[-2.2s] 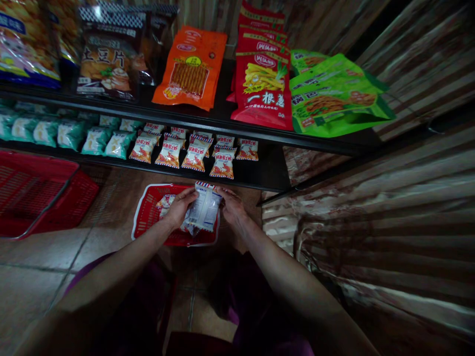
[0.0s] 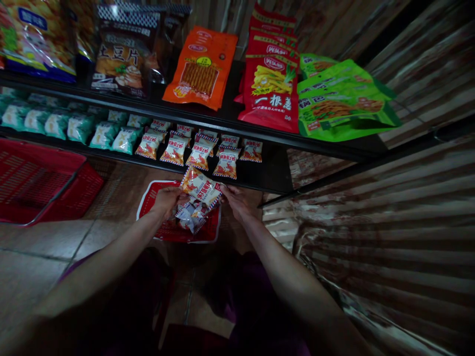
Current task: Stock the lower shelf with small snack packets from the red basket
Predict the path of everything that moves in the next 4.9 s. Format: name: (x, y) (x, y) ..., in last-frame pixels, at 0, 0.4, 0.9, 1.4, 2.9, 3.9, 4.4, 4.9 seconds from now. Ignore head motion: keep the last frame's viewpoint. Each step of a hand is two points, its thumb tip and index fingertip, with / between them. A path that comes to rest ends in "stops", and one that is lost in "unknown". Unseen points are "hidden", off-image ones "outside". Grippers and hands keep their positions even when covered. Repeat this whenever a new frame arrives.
small white and orange snack packet: (201, 188) (211, 205) (219, 213) (214, 214) (195, 188) (195, 181) stops
left hand: (184, 189)/(184, 191) (207, 226)/(204, 226) (214, 222)/(210, 229) (204, 210)/(203, 210) (181, 177)/(182, 178) (174, 171)/(174, 171) (172, 171)/(172, 173) (170, 175)/(169, 177)
right hand: (220, 185)/(220, 190) (223, 184)/(224, 192) (219, 189)/(220, 195) (216, 188)/(217, 195) (206, 194)/(206, 194) (211, 189)/(215, 191) (203, 195)/(206, 194) (202, 195)/(204, 194)

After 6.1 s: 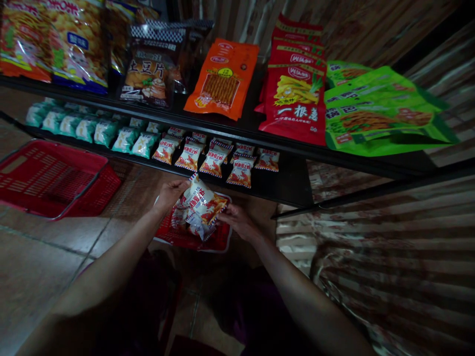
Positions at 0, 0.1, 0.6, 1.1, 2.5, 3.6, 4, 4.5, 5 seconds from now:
small white and orange snack packet: (206, 201) (205, 201) (208, 201) (208, 201) (204, 197) (204, 192) (211, 186) (236, 190) (257, 195)
right hand: (214, 216)/(213, 210) (214, 216)/(212, 211) (226, 200)/(225, 203) (226, 199)/(224, 200) (211, 217)/(203, 215) (217, 212)/(211, 212) (232, 201)/(230, 202) (250, 207)/(255, 210) (265, 217)/(271, 217)

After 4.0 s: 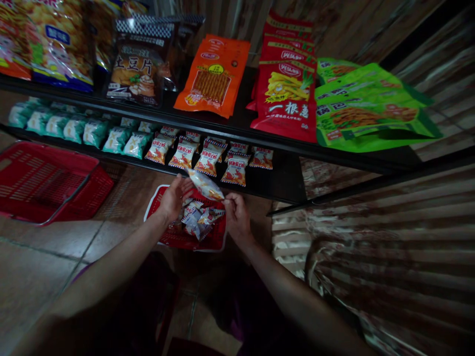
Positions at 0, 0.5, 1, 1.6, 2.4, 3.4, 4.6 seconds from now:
small white and orange snack packet: (205, 185) (230, 189) (251, 193) (246, 194) (251, 199) (277, 181) (266, 165)
left hand: (181, 175)/(189, 180) (214, 185)/(206, 178) (250, 190)/(244, 187) (241, 185)/(234, 189) (244, 186)/(239, 191) (274, 191)/(266, 177) (261, 172)/(261, 160)
right hand: (226, 200)/(224, 201) (244, 206)/(250, 208) (259, 215)/(265, 215) (257, 211)/(261, 214) (264, 210)/(266, 215) (285, 182)/(285, 181) (275, 166)/(274, 163)

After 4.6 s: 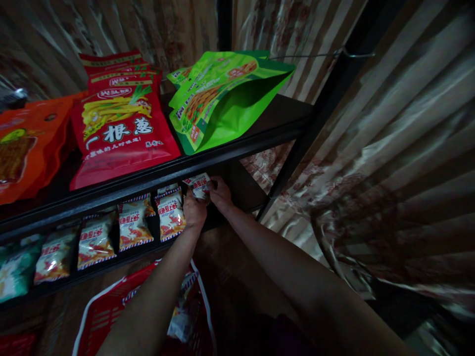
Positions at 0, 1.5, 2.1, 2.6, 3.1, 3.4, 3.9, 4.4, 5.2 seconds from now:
small white and orange snack packet: (200, 188) (194, 188) (196, 188) (191, 196) stops
small white and orange snack packet: hidden hidden hidden (166, 298) (158, 295) (131, 319) (142, 305) (143, 278) (126, 297)
left hand: (198, 200)/(191, 186) (197, 199)/(192, 185) (199, 198)/(192, 186) (152, 298)/(159, 285) (152, 308)/(152, 286) outside/(132, 318) (120, 284)/(117, 289) (112, 282)/(109, 286) (82, 307)/(80, 309)
right hand: (209, 183)/(208, 180) (201, 188)/(200, 177) (204, 193)/(204, 183) (180, 251)/(168, 249) (164, 288)/(168, 299) (134, 308)/(147, 295) (144, 325)/(159, 277) (147, 324)/(168, 303) (152, 321)/(167, 290)

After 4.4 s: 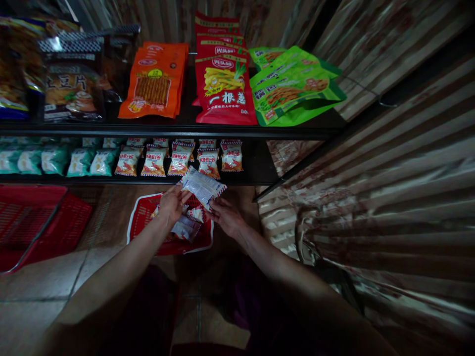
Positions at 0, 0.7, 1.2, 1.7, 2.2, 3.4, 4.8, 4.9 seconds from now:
small white and orange snack packet: (203, 187) (195, 191) (188, 198) (199, 197) (200, 201) (195, 185) (185, 190) (182, 189)
left hand: (182, 184)/(182, 184) (172, 187)/(170, 188) (172, 203)/(172, 201) (170, 202)/(178, 200) (180, 207)/(181, 207) (189, 204)/(186, 204) (162, 179)/(160, 185) (161, 179)/(158, 187)
right hand: (209, 202)/(213, 202) (209, 203)/(214, 197) (211, 197)/(207, 191) (217, 190)/(215, 194) (219, 185)/(217, 189) (217, 177)/(215, 180) (196, 200)/(201, 198) (194, 202)/(200, 200)

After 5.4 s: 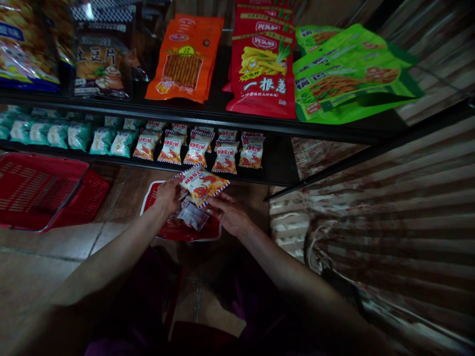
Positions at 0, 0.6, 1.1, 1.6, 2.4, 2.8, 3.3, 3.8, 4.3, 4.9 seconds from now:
small white and orange snack packet: (203, 185) (200, 185) (197, 193) (197, 190) (202, 189) (197, 183) (200, 180) (202, 180) (200, 182) (204, 183)
left hand: (182, 177)/(179, 179) (179, 174)/(176, 173) (182, 175)/(181, 177) (182, 174)/(179, 177) (185, 173)/(181, 173) (182, 174)/(180, 174) (173, 168)/(172, 172) (181, 172)/(178, 173) (177, 175)/(175, 173) (178, 175)/(176, 174)
right hand: (208, 199)/(210, 196) (204, 205)/(206, 198) (205, 211)/(205, 201) (213, 195)/(216, 197) (225, 188)/(228, 188) (218, 198)/(215, 198) (208, 209)/(202, 212) (208, 211)/(200, 209) (214, 195)/(217, 199) (212, 200)/(214, 195)

